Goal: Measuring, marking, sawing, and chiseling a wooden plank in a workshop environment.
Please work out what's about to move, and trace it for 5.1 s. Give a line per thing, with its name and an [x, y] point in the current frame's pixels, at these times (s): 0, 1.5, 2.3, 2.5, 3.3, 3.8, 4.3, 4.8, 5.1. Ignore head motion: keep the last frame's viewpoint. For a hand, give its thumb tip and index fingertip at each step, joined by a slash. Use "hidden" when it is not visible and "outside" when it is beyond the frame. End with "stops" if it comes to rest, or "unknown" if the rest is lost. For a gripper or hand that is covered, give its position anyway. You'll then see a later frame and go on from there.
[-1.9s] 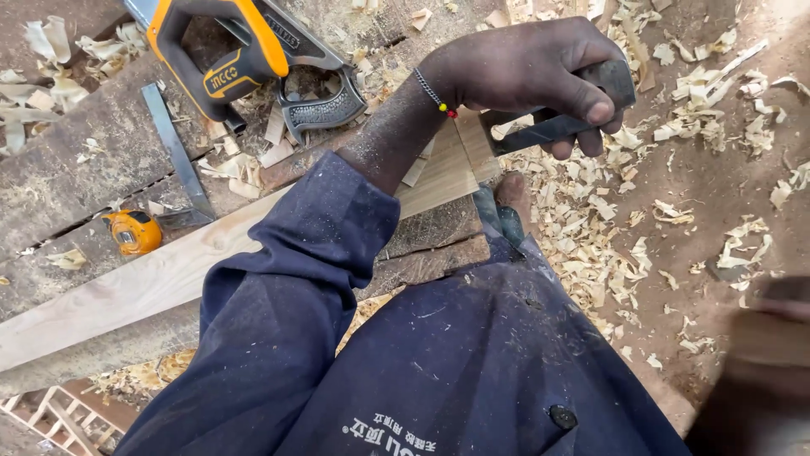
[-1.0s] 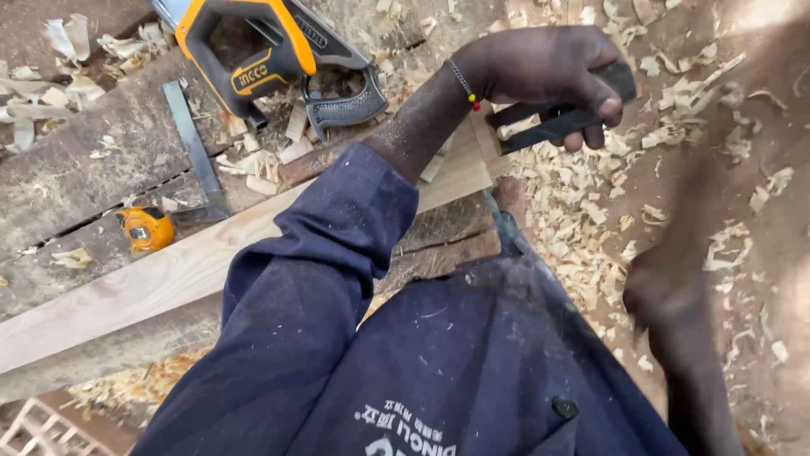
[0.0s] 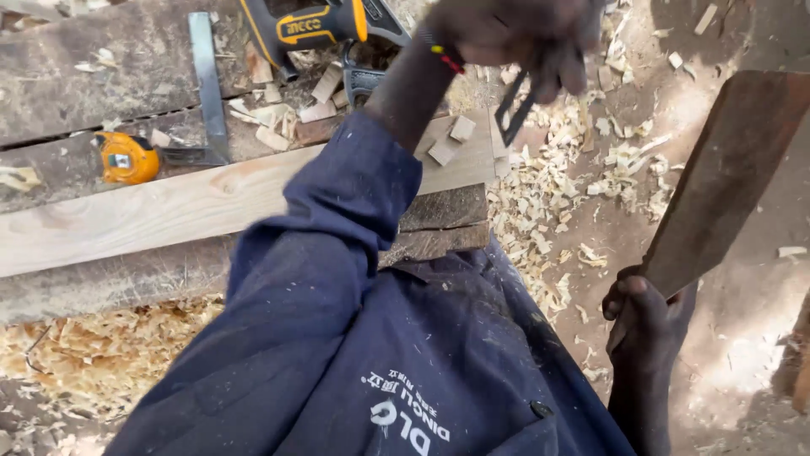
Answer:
long pale wooden plank: [202, 205] [65, 245] [115, 272] [193, 232] [151, 276] [92, 221] [48, 218] [129, 224] [186, 213]
dark slotted metal blade: [525, 86] [92, 17] stops
reddish-brown wooden mallet: [715, 190] [220, 61] stops
hand saw with orange and black handle: [304, 20] [304, 20] [304, 20] [304, 20] [304, 20] [304, 20] outside outside [626, 251]
left hand: [565, 33]/[584, 57] [132, 199]/[82, 231] [87, 235]/[56, 256] [86, 201]/[7, 240] [185, 232]/[133, 261] [116, 177]/[76, 203] [509, 201]/[500, 148] [516, 177]/[499, 109] [501, 116]/[488, 103]
right hand: [627, 283]/[642, 275] [477, 201]/[450, 120] [520, 243]/[527, 216] [548, 219]/[556, 222] [569, 168]/[565, 189] [499, 114]/[512, 116] [327, 43]/[270, 8] [477, 46]/[501, 42] [593, 314]/[597, 340]

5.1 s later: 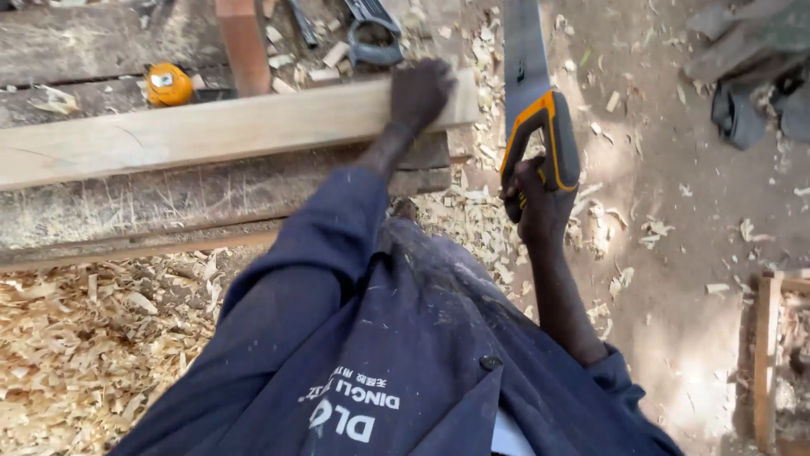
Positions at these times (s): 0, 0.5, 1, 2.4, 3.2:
hand saw with orange and black handle: [532, 104] [499, 221] [499, 221] [496, 236] [479, 191]
left hand: [456, 83]/[447, 77] [447, 62]/[437, 82] stops
right hand: [518, 163]/[523, 184] [495, 268]/[492, 292] [493, 270]/[495, 291] [500, 276]/[501, 277] [485, 229]/[494, 205]

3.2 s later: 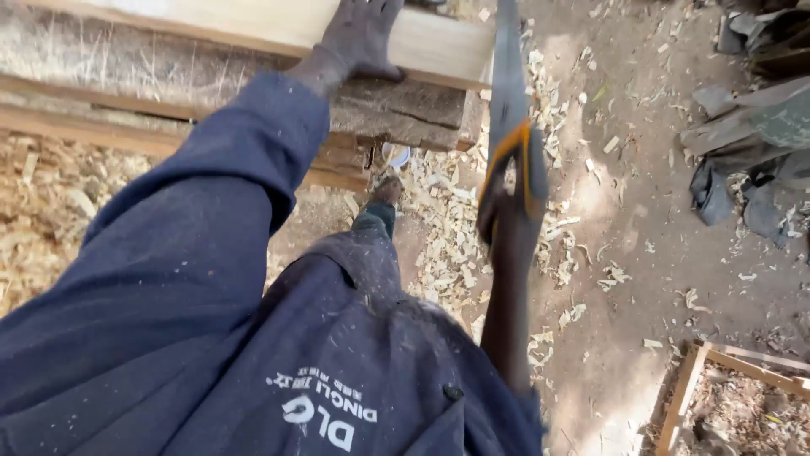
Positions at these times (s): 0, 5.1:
right hand: [498, 177]/[514, 155] [482, 196]/[483, 219]

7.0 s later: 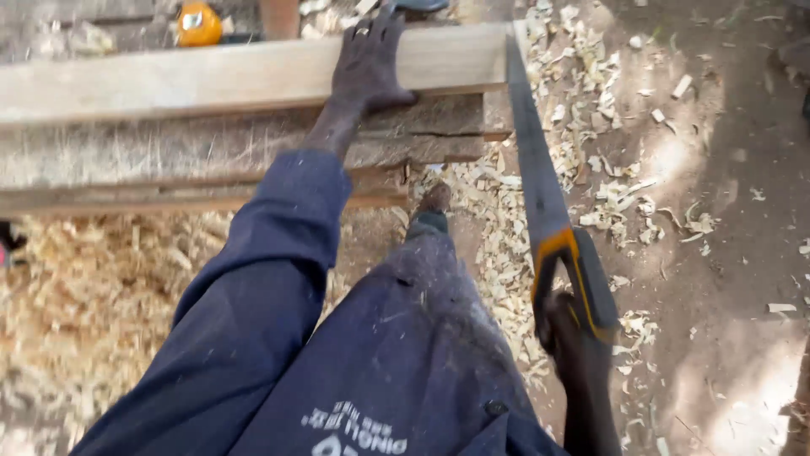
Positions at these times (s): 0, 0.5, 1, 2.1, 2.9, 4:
long pale wooden plank: [228, 76] [231, 75] hidden [184, 82] [177, 125] [177, 125]
reddish-brown wooden mallet: [280, 18] [280, 18] [280, 18] [280, 18] [280, 18] outside
hand saw with orange and black handle: [551, 228] [531, 255] [524, 213] outside outside outside
right hand: [549, 287]/[547, 299] [526, 305]/[524, 330] [524, 267]/[523, 279] outside outside outside

